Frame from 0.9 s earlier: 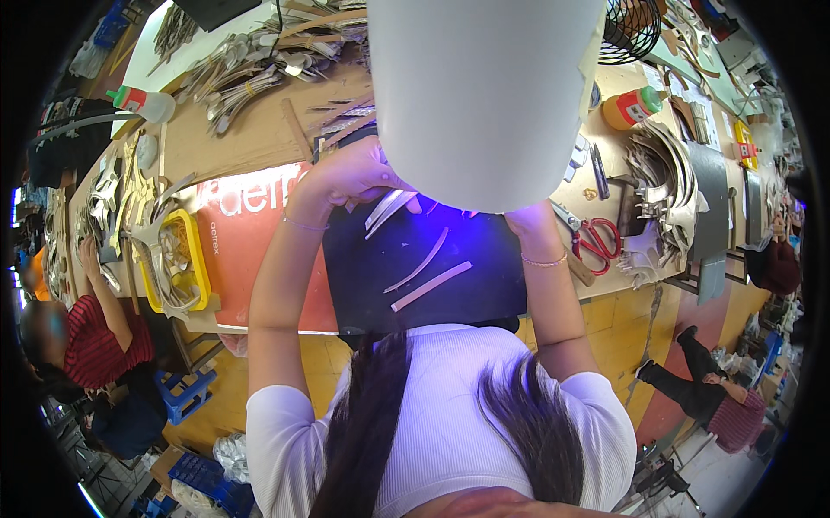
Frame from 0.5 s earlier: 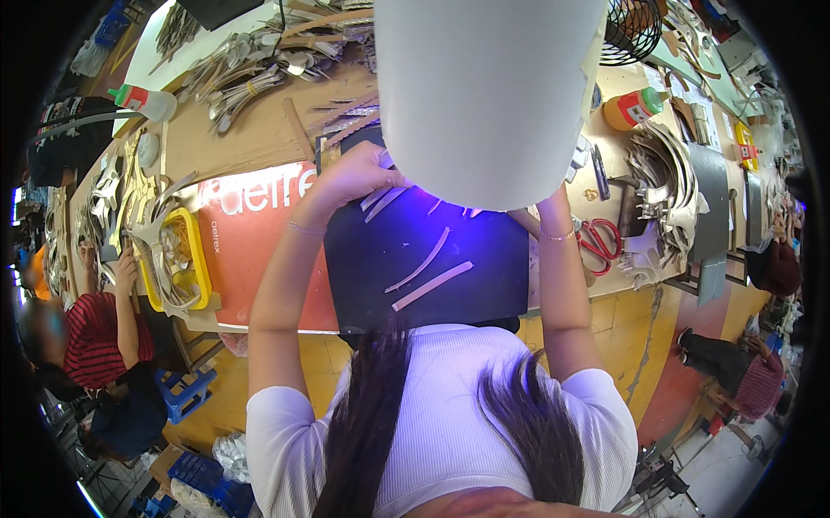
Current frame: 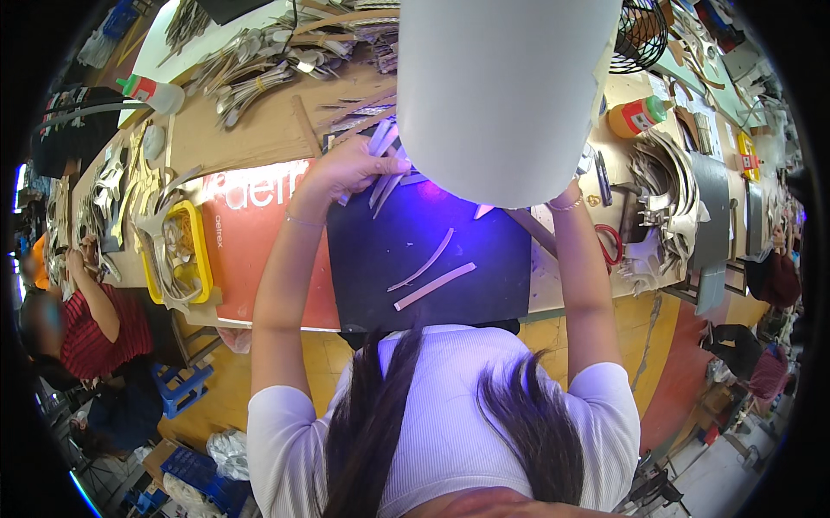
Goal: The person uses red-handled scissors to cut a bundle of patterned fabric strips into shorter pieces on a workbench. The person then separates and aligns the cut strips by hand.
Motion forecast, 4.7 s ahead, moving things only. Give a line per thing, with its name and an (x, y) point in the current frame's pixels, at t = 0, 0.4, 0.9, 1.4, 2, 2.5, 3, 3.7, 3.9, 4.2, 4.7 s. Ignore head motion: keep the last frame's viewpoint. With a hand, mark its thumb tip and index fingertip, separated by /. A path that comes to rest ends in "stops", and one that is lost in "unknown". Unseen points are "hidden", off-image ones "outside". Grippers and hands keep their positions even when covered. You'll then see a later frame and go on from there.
bundle of fabric strips: (379, 158) (377, 147) (395, 168) (414, 196) (416, 198) (399, 182) (406, 188) (392, 156) (390, 165) (394, 194) (406, 208)
thin curved fabric strip: (428, 263) (428, 263) (428, 263) (428, 263) (428, 263) (428, 263) (428, 263) (428, 263) (428, 263) (428, 263) (437, 228)
left hand: (403, 158)/(392, 166) (386, 134)/(390, 146) (410, 163)/(410, 160) (425, 187)/(415, 199) (429, 187)/(425, 190) (421, 177)/(412, 178) (425, 185)/(418, 187) (407, 163)/(390, 150) (420, 171)/(412, 167) (418, 200)/(415, 210) (430, 233)/(422, 232)
right hand: (492, 160)/(491, 145) (467, 184)/(465, 180) (427, 221)/(435, 205) (456, 170)/(455, 161) (455, 176)/(455, 178) (466, 157)/(472, 148) (457, 160)/(456, 153) (477, 166)/(466, 161) (464, 172)/(455, 166) (451, 202)/(451, 188) (454, 227)/(452, 216)

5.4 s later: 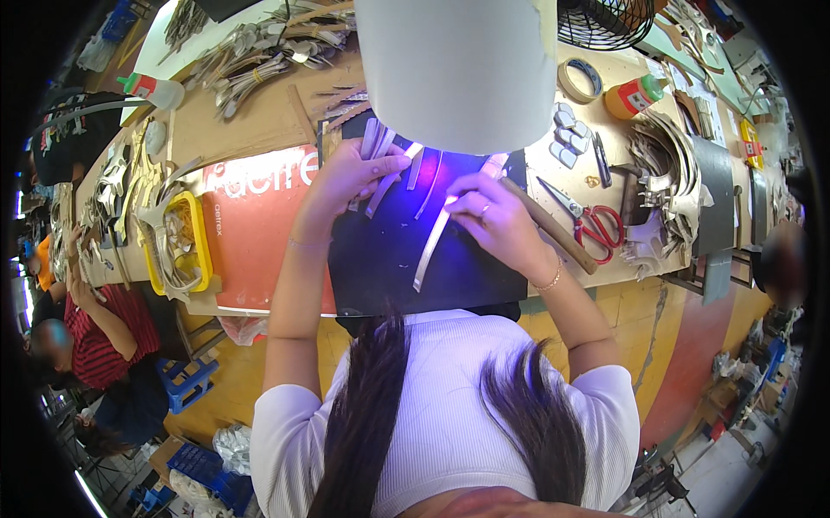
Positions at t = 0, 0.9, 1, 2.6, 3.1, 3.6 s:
bundle of fabric strips: (373, 153) (359, 138) (360, 137) (351, 116) stops
thin curved fabric strip: (388, 183) (429, 179) stops
straight pinkish fabric strip: (433, 241) (443, 193) stops
left hand: (408, 159)/(404, 162) (384, 137)/(384, 146) (381, 133)/(385, 144) unknown
right hand: (455, 220)/(456, 212) (487, 214)/(485, 203) (483, 239)/(482, 233) (472, 253)/(474, 249) (519, 280)/(530, 259) (515, 284)/(526, 260)

